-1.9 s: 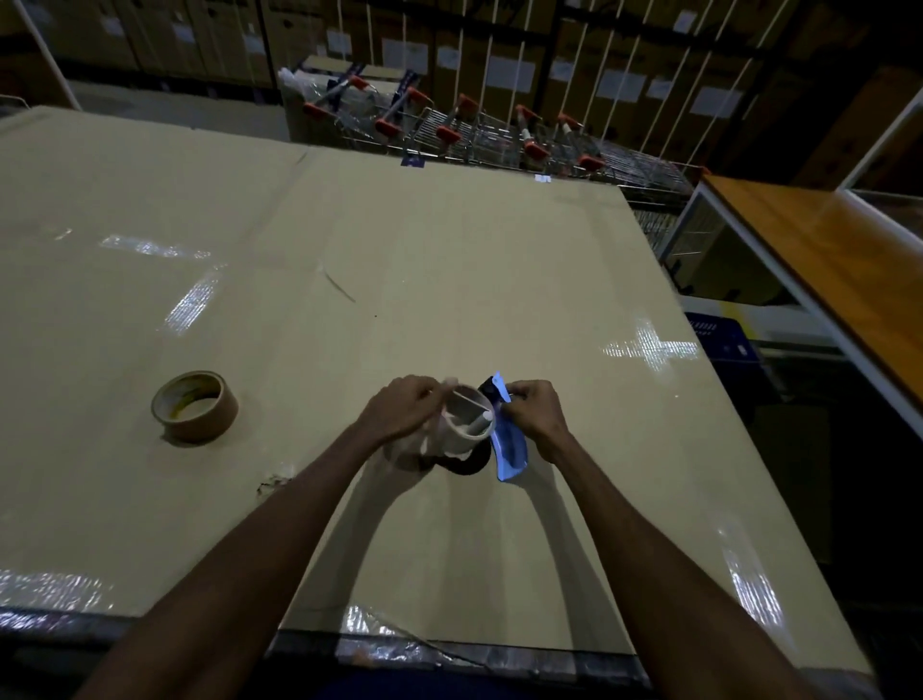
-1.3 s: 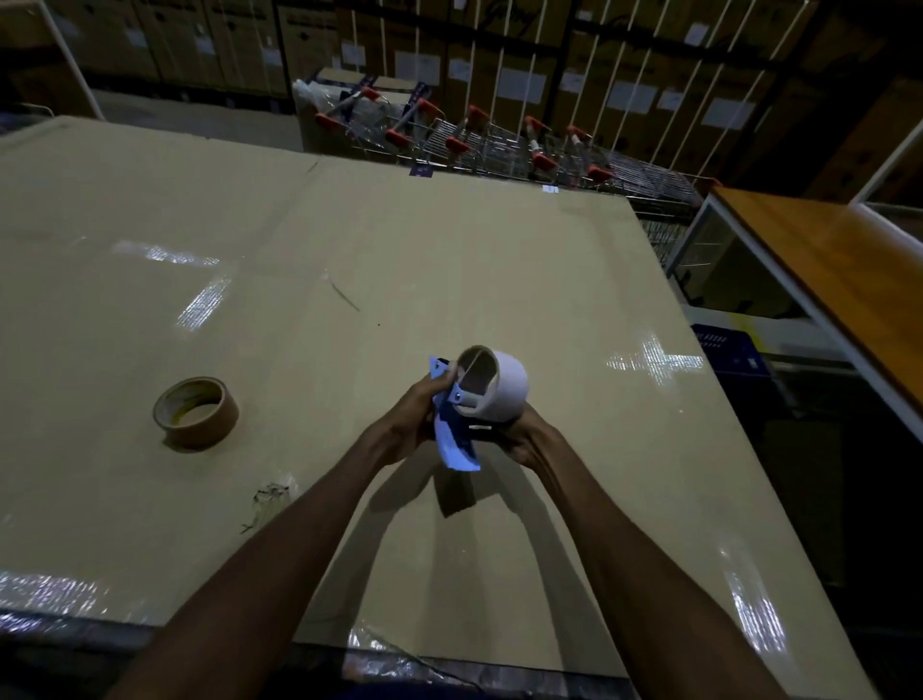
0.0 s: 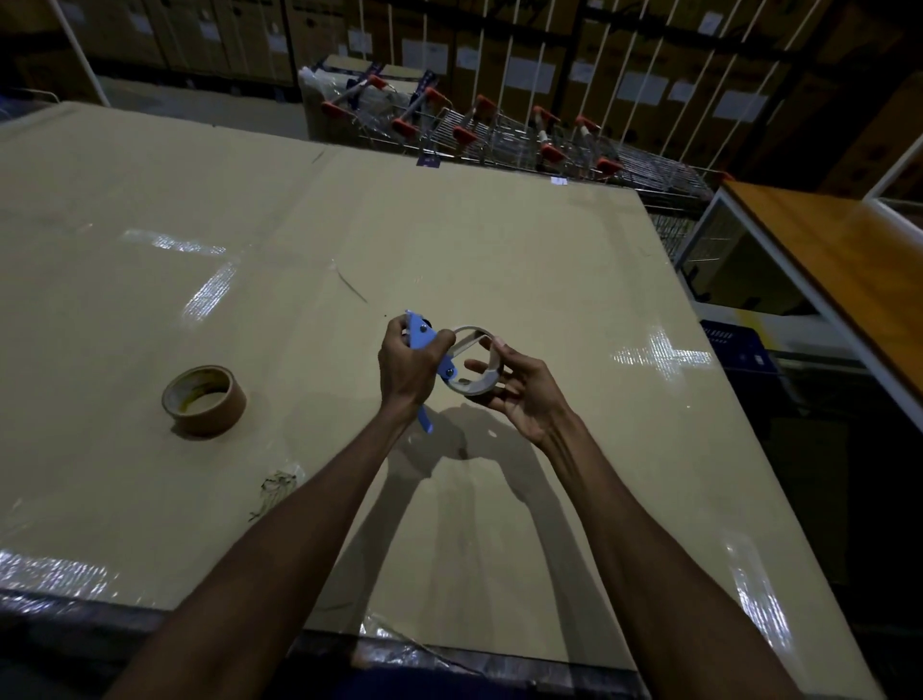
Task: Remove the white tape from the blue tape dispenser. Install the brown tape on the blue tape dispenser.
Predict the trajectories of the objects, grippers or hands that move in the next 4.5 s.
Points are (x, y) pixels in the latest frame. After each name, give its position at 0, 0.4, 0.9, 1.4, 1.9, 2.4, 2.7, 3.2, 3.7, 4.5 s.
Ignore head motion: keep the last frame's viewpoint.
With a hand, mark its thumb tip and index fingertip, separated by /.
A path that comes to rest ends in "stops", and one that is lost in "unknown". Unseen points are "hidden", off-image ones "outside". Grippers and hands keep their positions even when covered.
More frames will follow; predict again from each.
blue tape dispenser: (433, 361) (437, 362) (444, 341) (434, 344) (435, 348) (438, 356) (444, 384) (464, 379) (452, 400) (454, 408)
white tape roll: (472, 361) (478, 359) (474, 324) (467, 323) (471, 335) (495, 340) (520, 336) (534, 343) (506, 341) (486, 342)
left hand: (447, 331)/(430, 329) (457, 330)/(438, 335) (443, 315)/(435, 329) (435, 318)/(429, 332) (440, 318)/(423, 334) (435, 323)/(436, 333) (449, 346)/(438, 361) (476, 385)/(445, 351) (438, 409)/(414, 395) (404, 385)/(418, 357)
right hand: (491, 345)/(474, 345) (503, 348)/(485, 346) (501, 339)/(488, 331) (493, 339)/(488, 326) (498, 361)/(483, 323) (516, 352)/(513, 341) (530, 361)/(536, 337) (542, 369)/(546, 350) (516, 367)/(520, 345) (501, 368)/(503, 339)

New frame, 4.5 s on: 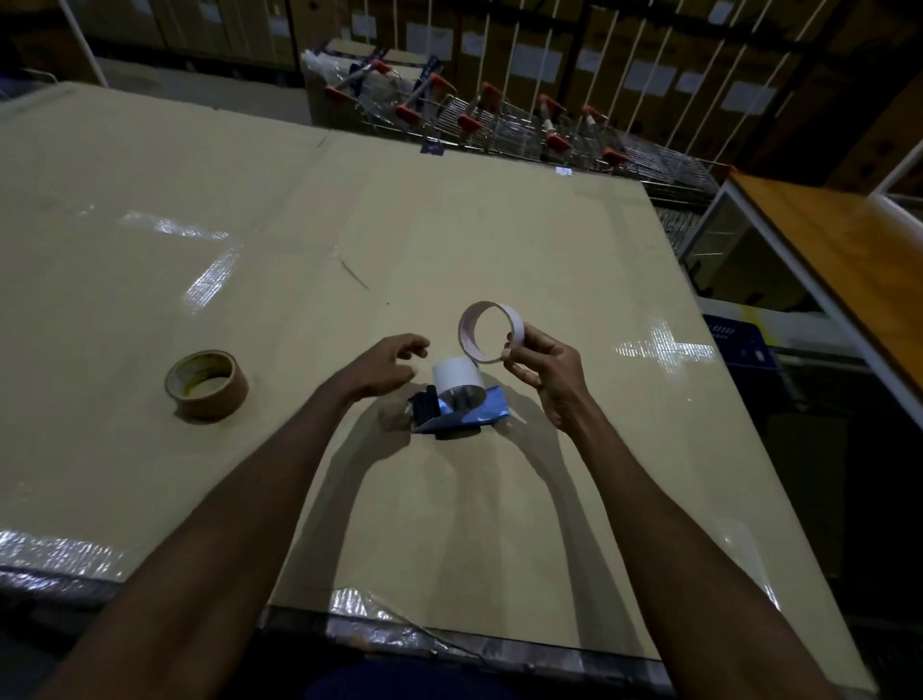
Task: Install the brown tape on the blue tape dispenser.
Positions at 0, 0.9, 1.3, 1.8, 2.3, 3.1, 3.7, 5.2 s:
white tape roll: (490, 332) (231, 311) (210, 303) (219, 323) stops
brown tape roll: (206, 384) (206, 384) (206, 384) (206, 384) (208, 385) (347, 329) (459, 326) (480, 313)
left hand: (407, 373)/(421, 346) (206, 323)/(207, 314) (158, 308)/(187, 292) (185, 325)/(204, 322) (192, 338)/(176, 374) (315, 325)/(317, 309) (423, 304)/(430, 311) (457, 395)/(442, 378)
right hand: (504, 358)/(507, 329) (252, 309)/(258, 312) (229, 303)/(226, 309) (238, 320)/(235, 331) (216, 339)/(237, 361) (378, 334)/(370, 336) (484, 311)/(479, 326) (482, 331)/(492, 320)

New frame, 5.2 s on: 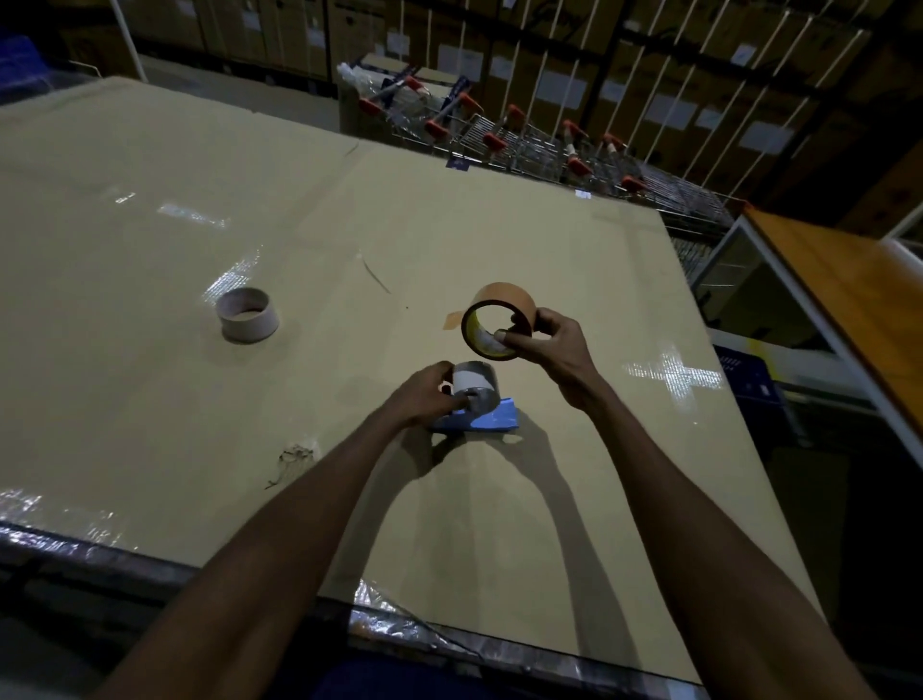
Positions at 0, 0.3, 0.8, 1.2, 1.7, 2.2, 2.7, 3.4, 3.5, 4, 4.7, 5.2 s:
blue tape dispenser: (475, 404) (456, 405) (491, 423) (489, 421) (477, 417) (472, 428) (480, 425) stops
brown tape roll: (499, 320) (527, 316) (527, 326) (506, 339) (513, 341) (520, 350) (504, 341) (447, 348) (450, 347) (438, 359) (447, 350) (437, 372)
left hand: (470, 398)/(456, 381) (449, 374)/(471, 357) (439, 417)/(463, 400) (455, 406)/(448, 413) (429, 403)/(433, 403) (448, 377)/(456, 365) (469, 325)/(466, 345) (435, 321)/(437, 323) (433, 319)/(438, 321) (438, 330)/(452, 331) (443, 326)/(454, 327) (427, 359)/(458, 347)
right hand: (501, 338)/(510, 328) (527, 327)/(534, 327) (526, 334)/(533, 338) (506, 347)/(516, 351) (512, 350)/(522, 354) (525, 357)/(532, 342) (494, 346)/(523, 351) (505, 327)/(512, 306) (498, 343)/(505, 308) (496, 356)/(493, 348) (488, 357)/(487, 352) (514, 352)/(511, 351)

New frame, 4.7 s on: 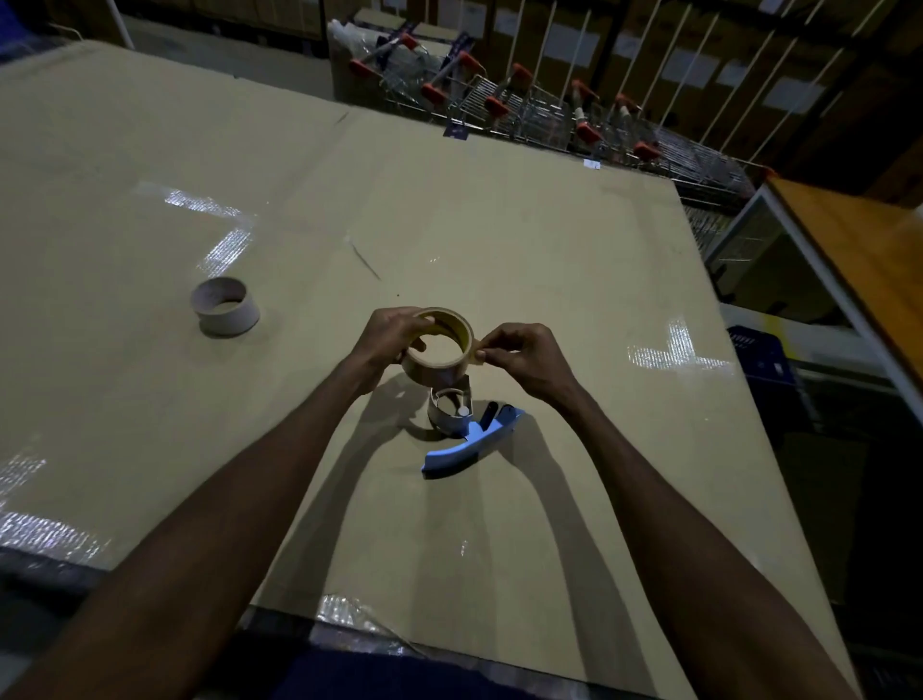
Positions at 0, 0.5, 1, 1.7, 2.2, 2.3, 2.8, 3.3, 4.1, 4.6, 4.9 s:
brown tape roll: (437, 346) (427, 371) (430, 365) (455, 387) (453, 386) (453, 389) (454, 393) (452, 398) (456, 396) stops
left hand: (431, 322)/(444, 323) (414, 358)/(448, 345) (426, 347)/(433, 339) (458, 360)/(464, 354) (459, 360)/(466, 353) (460, 363)/(467, 356) stops
right hand: (481, 355)/(480, 350) (510, 349)/(507, 348) (520, 362)/(520, 359) (540, 386)/(540, 380) (533, 380)/(530, 375) (532, 385)/(528, 379) (519, 386)/(515, 379) (516, 385)/(512, 378) (509, 394)/(508, 388) stops

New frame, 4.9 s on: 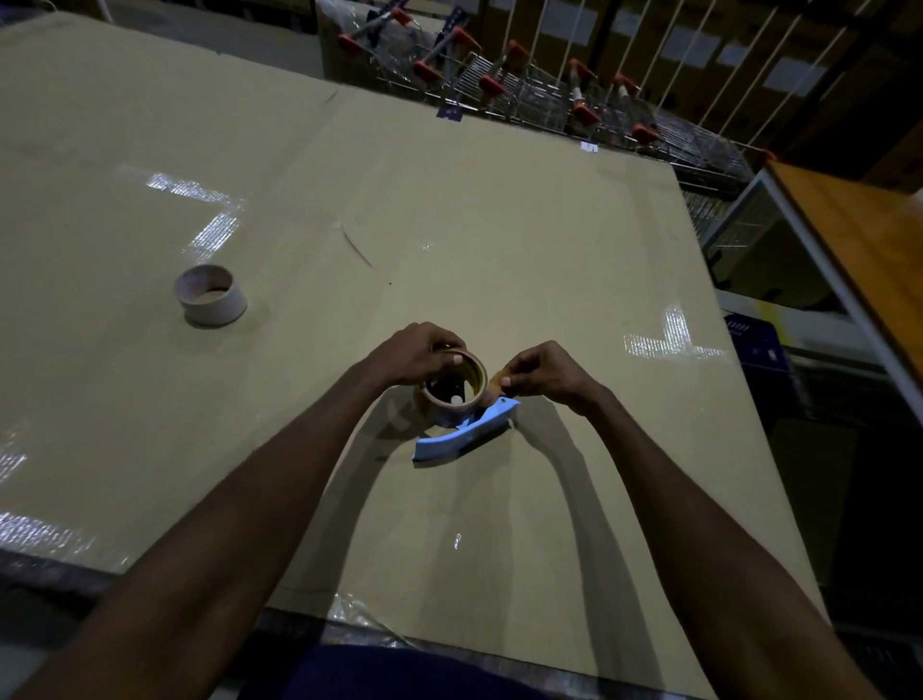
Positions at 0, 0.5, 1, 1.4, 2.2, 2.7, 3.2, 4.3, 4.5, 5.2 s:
left hand: (456, 358)/(461, 350) (455, 354)/(462, 349) (455, 347)/(460, 342) (453, 358)/(458, 358) (445, 361)/(453, 363) (448, 365)/(454, 367) (447, 372)/(455, 373) (447, 368)/(458, 368) stops
right hand: (507, 384)/(502, 379) (510, 384)/(503, 376) (517, 371)/(515, 365) (517, 376)/(509, 369) (510, 380)/(504, 373) (508, 380)/(501, 373) (513, 382)/(507, 375) (512, 386)/(507, 380) (510, 384)/(506, 378) (504, 393)/(502, 386)

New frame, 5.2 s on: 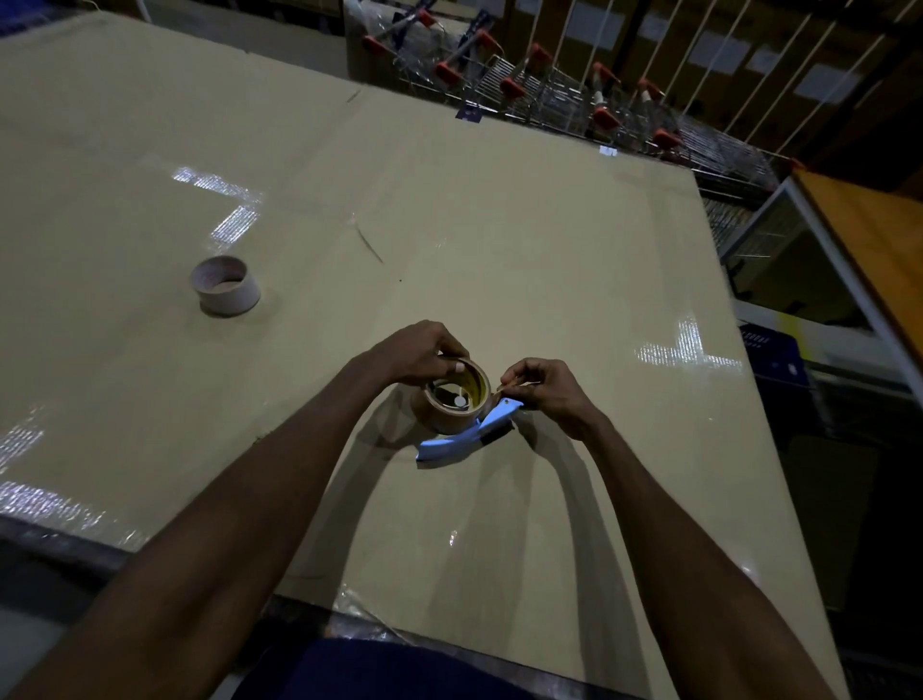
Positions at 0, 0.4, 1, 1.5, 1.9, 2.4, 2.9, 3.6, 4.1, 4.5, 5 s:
blue tape dispenser: (470, 432) (470, 432) (474, 432) (476, 436) (474, 436) (480, 440) (484, 445) (485, 448) (482, 440) (483, 441) (475, 403)
brown tape roll: (453, 395) (459, 387) (454, 391) (455, 396) (453, 399) (450, 417) (458, 426) (468, 431) (462, 427) (460, 425) (458, 383)
left hand: (455, 365)/(466, 369) (462, 358)/(468, 361) (450, 363)/(463, 360) (478, 372)/(458, 375) (482, 366)/(468, 380) (477, 391)/(459, 390) (466, 457)/(474, 406) (461, 464)/(478, 412) (457, 467)/(476, 409) (467, 452)/(479, 405) (455, 406)/(479, 366)
right hand: (507, 393)/(505, 386) (518, 395)/(516, 390) (514, 397)/(510, 391) (515, 403)/(507, 396) (509, 402)/(504, 397) (517, 399)/(511, 395) (516, 387)/(507, 391) (519, 401)/(518, 403) (529, 395)/(525, 391) (515, 396)/(503, 364) (523, 355)/(515, 338)

